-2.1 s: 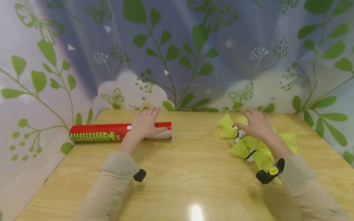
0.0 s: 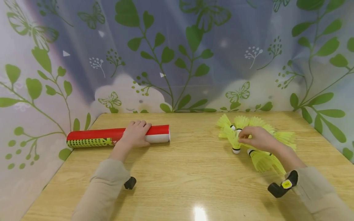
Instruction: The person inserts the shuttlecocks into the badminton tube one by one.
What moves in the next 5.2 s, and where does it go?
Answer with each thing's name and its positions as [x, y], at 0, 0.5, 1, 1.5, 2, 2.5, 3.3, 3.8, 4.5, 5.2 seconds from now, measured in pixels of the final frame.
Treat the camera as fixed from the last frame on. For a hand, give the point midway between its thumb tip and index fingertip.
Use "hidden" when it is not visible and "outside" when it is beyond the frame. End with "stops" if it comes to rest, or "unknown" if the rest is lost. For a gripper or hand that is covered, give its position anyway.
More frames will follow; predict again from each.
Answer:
red badminton tube: [118, 136] [126, 134] [135, 135] [139, 134] [141, 133] stops
yellow shuttlecock: [235, 141] [229, 130] [224, 128] [209, 122] [199, 123] [196, 125] [195, 125] [195, 127] hidden hidden
left hand: [152, 133] [158, 129] [166, 130] [169, 129] [171, 128] [172, 128] stops
right hand: [235, 139] [232, 130] [227, 126] [215, 122] [204, 126] [198, 129] [195, 131] [195, 131] [201, 126] [238, 123]

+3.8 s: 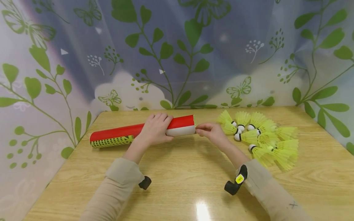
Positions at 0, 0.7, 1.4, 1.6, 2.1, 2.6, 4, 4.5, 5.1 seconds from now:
yellow shuttlecock: [261, 154] [261, 154] [261, 154] [261, 154] [261, 154] [261, 154] [262, 151] [261, 143] [243, 132]
right hand: [195, 128] [201, 123] [239, 119] [245, 121] [260, 131] [262, 145] [262, 144] [263, 137] [245, 124]

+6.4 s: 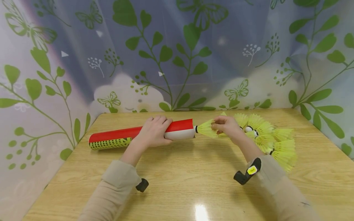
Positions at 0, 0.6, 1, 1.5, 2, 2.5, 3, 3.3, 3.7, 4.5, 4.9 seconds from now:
yellow shuttlecock: [206, 129] [200, 130] [199, 131] [198, 131] [197, 130] [196, 130] hidden hidden hidden hidden hidden
right hand: [210, 123] [199, 126] [197, 126] [196, 127] [196, 126] [195, 126] [206, 127] [219, 128] [237, 127] [257, 132] [258, 132]

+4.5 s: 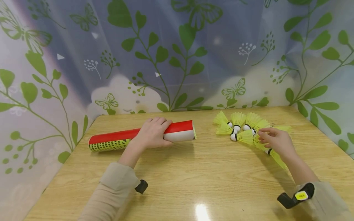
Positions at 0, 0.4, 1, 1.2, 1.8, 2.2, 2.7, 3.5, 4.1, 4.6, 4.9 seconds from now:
yellow shuttlecock: [260, 141] [260, 140] [257, 136] [255, 133] [251, 126] [243, 122] [228, 125] [210, 128] [201, 131] stops
right hand: [254, 130] [256, 130] [256, 129] [256, 128] [254, 123] [247, 120] [233, 121] [214, 124] [203, 127] [200, 129] [200, 130]

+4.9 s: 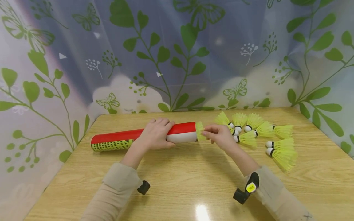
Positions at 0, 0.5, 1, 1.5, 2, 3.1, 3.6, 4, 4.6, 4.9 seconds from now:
right hand: [201, 131] [197, 134] [196, 136] [197, 135] [207, 134] [248, 129] [250, 132] [247, 135] stops

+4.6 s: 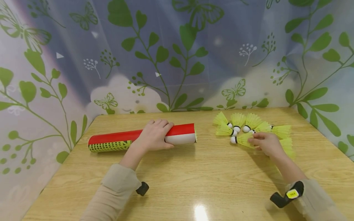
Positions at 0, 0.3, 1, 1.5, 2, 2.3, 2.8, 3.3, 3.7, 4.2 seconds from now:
yellow shuttlecock: [243, 140] [242, 137] [231, 134] [223, 134] [216, 132] [210, 132] [204, 134] [201, 135] stops
right hand: [245, 136] [244, 134] [235, 131] [227, 131] [220, 129] [213, 130] [205, 134] [204, 135] [204, 135] [199, 137]

